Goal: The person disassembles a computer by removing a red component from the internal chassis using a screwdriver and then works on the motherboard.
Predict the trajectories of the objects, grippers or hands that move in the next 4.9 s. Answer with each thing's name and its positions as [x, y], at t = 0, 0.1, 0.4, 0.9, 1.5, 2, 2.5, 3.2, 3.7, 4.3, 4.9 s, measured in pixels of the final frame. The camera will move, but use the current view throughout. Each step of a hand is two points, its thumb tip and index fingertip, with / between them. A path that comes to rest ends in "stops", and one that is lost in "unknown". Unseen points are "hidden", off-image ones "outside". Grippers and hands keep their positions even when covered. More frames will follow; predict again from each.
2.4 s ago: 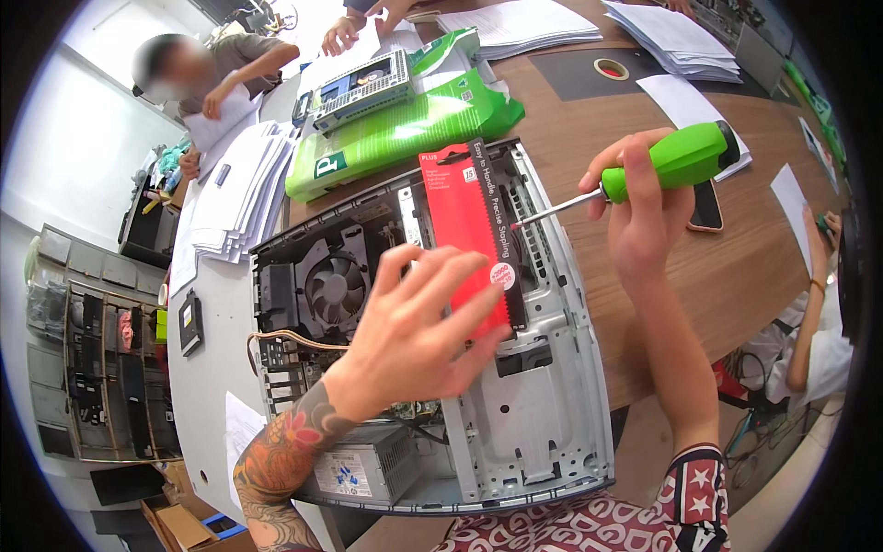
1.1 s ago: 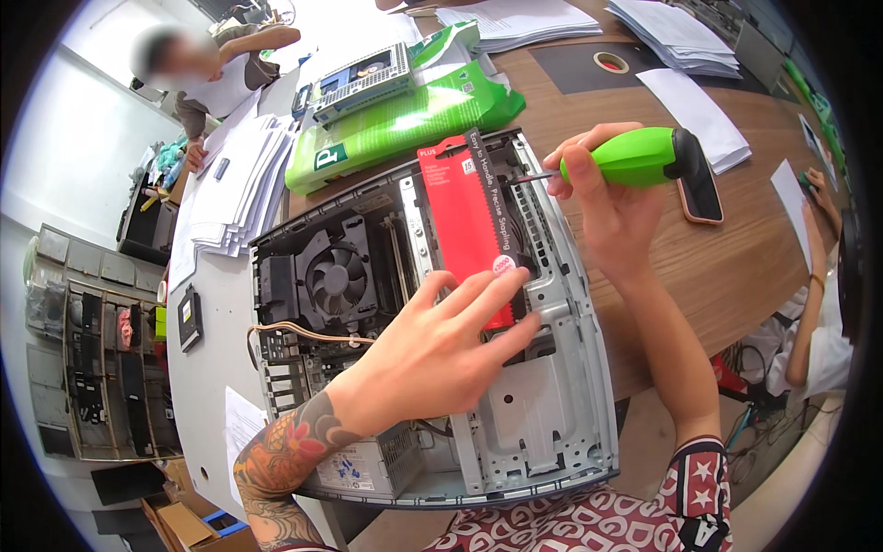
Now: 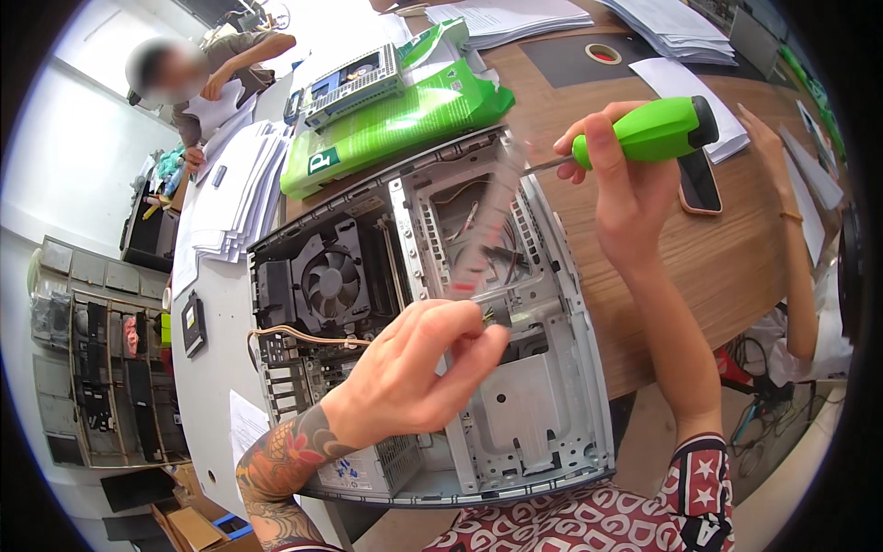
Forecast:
red stapler packaging card: [486, 228] [462, 211] [454, 220] [463, 237] [467, 247] [471, 256] [467, 244] [472, 242] [481, 254] [486, 258] [493, 279]
green-handled screwdriver: [632, 138] [626, 137] [614, 139] [612, 137] [640, 130] [640, 129] [636, 130] [641, 130] [605, 136] [500, 181] [490, 188]
left hand: [459, 350]/[487, 342] [473, 344]/[500, 317] [455, 307]/[469, 253] [447, 347]/[459, 259] [484, 334]/[482, 288] [473, 323]/[471, 293] [488, 320]/[489, 293] [484, 308]/[484, 280] [506, 344]/[512, 308] [503, 350]/[507, 312] [498, 351]/[511, 313]
right hand: [586, 123]/[584, 125] [585, 125]/[581, 128] [568, 127]/[567, 139] [577, 122]/[576, 125] [615, 104]/[605, 117] [601, 108]/[595, 116] [604, 105]/[597, 115] [617, 103]/[608, 123] [563, 128]/[566, 128] [446, 224]/[467, 181] [440, 235]/[471, 194]

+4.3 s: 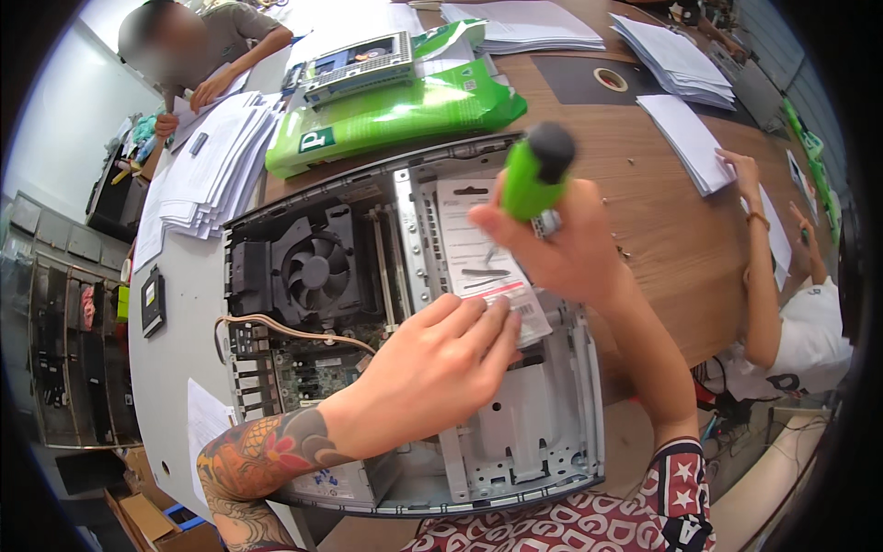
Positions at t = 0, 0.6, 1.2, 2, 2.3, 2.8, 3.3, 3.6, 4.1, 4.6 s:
red stapler packaging card: [488, 262] [495, 284] [496, 263] [384, 184] [378, 183] [336, 215] [310, 257] [322, 270] [318, 273] [317, 279]
green-handled screwdriver: [527, 186] [518, 192] [611, 164] [577, 154] [581, 154] [588, 150] [422, 39] [280, 170] [283, 189] [271, 212]
left hand: [497, 357]/[506, 319] [493, 358]/[512, 320] [462, 313]/[493, 297] [288, 158]/[295, 146] [283, 174]/[281, 144] [255, 224]/[270, 196] [304, 298]/[299, 253] [316, 311]/[314, 285] [306, 313]/[306, 291] [311, 325]/[314, 295]
right hand: [468, 222]/[490, 181] [467, 234]/[495, 195] [566, 160]/[558, 163] [541, 150]/[537, 150] [553, 146]/[546, 147] [568, 139]/[556, 143] [362, 34]/[378, 44] [251, 179]/[276, 174] [264, 236]/[279, 232] [246, 258]/[257, 226]

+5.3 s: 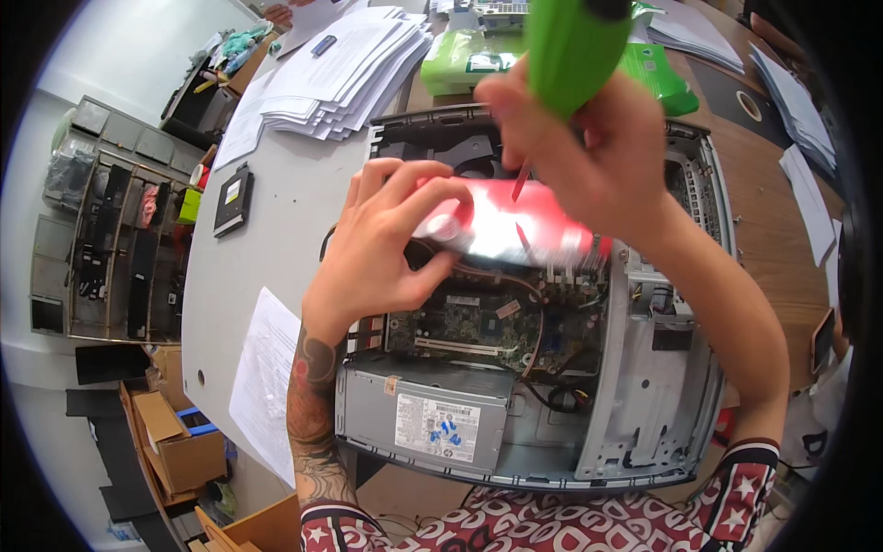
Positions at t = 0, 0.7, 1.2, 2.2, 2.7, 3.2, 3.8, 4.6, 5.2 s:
red stapler packaging card: [508, 221] [482, 383] [669, 336] [691, 258] [691, 276] [646, 360] [651, 278] [595, 184] [643, 311]
green-handled screwdriver: [563, 69] [644, 17] hidden hidden [824, 225] [713, 267] [752, 310] [827, 187] hidden
left hand: [441, 250]/[459, 203] [378, 415]/[415, 359] [577, 347]/[666, 288] [632, 306]/[664, 270] [630, 362]/[650, 342] [634, 322]/[644, 299] [626, 319]/[635, 300] [556, 188]/[572, 147] [571, 356]/[626, 333]
right hand: [489, 102]/[492, 100] outside unknown

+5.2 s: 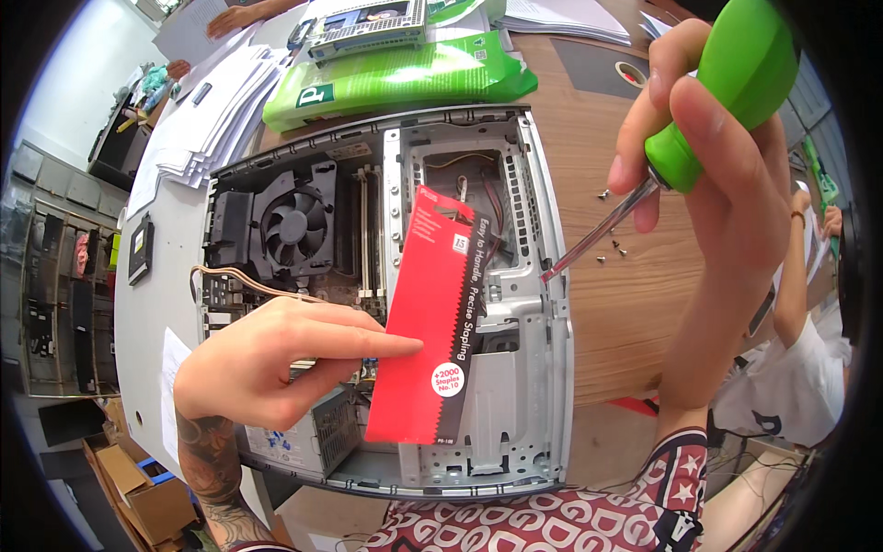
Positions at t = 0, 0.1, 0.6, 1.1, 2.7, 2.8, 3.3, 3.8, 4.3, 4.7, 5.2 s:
red stapler packaging card: [432, 317] [416, 300] [356, 220] [316, 164] [414, 263] stops
green-handled screwdriver: [704, 124] [693, 118] [705, 113] [707, 104] [592, 189] [547, 197] [534, 205] [583, 243] [526, 234] [554, 220] [555, 230]
left hand: [353, 368]/[408, 342] [349, 365]/[401, 334] [246, 259]/[304, 239] [258, 185]/[258, 155] [385, 259]/[392, 238] stops
right hand: [702, 82]/[651, 85] [684, 76]/[639, 82] [710, 72]/[669, 67] [710, 46]/[665, 56] [565, 178]/[519, 153] [523, 190]/[491, 165] [463, 220]/[481, 189] [497, 237]/[506, 195] [468, 238]/[464, 203] [488, 212]/[463, 199] [462, 236]/[454, 234]

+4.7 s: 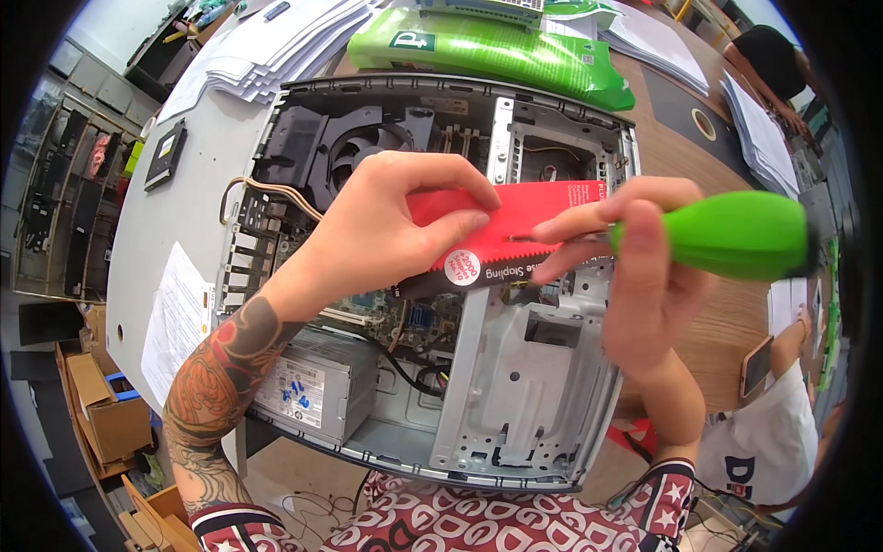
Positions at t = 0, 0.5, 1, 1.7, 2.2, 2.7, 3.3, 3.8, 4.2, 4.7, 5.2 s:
red stapler packaging card: [498, 237] [497, 237] [496, 236] [498, 237] [498, 237] [499, 237] [501, 238] [494, 235] [464, 158] [483, 247] [487, 249]
green-handled screwdriver: [687, 237] [675, 246] [673, 263] [689, 270] [672, 260] [700, 292] [703, 284] [672, 258] [730, 283] [680, 236] [686, 265]
right hand: [640, 211]/[606, 191] [593, 224]/[578, 219] [603, 240]/[590, 225] [616, 238]/[598, 231] [597, 242]/[577, 230] [638, 247]/[595, 230] [646, 236]/[602, 224] [652, 240]/[587, 213] [754, 327]/[680, 174] [640, 224]/[582, 212] [614, 243]/[579, 238]

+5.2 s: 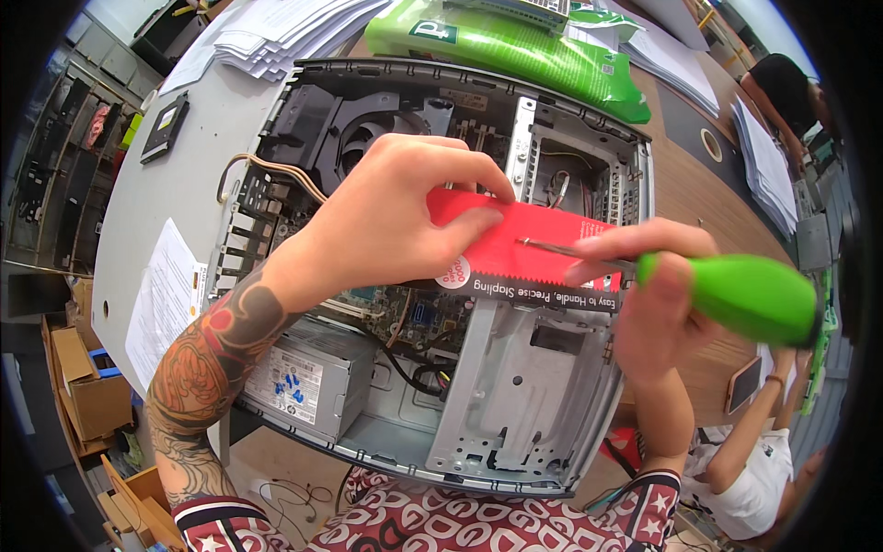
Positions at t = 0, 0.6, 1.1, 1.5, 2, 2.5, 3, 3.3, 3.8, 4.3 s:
red stapler packaging card: [499, 250] [501, 254] [500, 276] [473, 277] [503, 289] stops
green-handled screwdriver: [704, 286] [696, 275] [740, 313] [785, 342] [717, 279] [687, 255] [710, 240] [707, 235] [691, 240] [678, 248]
left hand: [480, 214]/[496, 196] [495, 211]/[510, 182] [478, 228]/[471, 226] [455, 224]/[453, 221] [476, 240]/[462, 233] [472, 239]/[460, 235] [477, 240]/[465, 236] [480, 241]/[465, 236] [480, 241]/[468, 234] [478, 241]/[460, 236]
right hand: [638, 258]/[601, 248] [656, 247]/[614, 231] [707, 277]/[660, 241] [793, 313]/[738, 264] [622, 235]/[612, 244] [601, 232]/[594, 232] [658, 231]/[634, 183] [630, 231]/[622, 209] [623, 246]/[620, 219] [634, 267]/[632, 230]

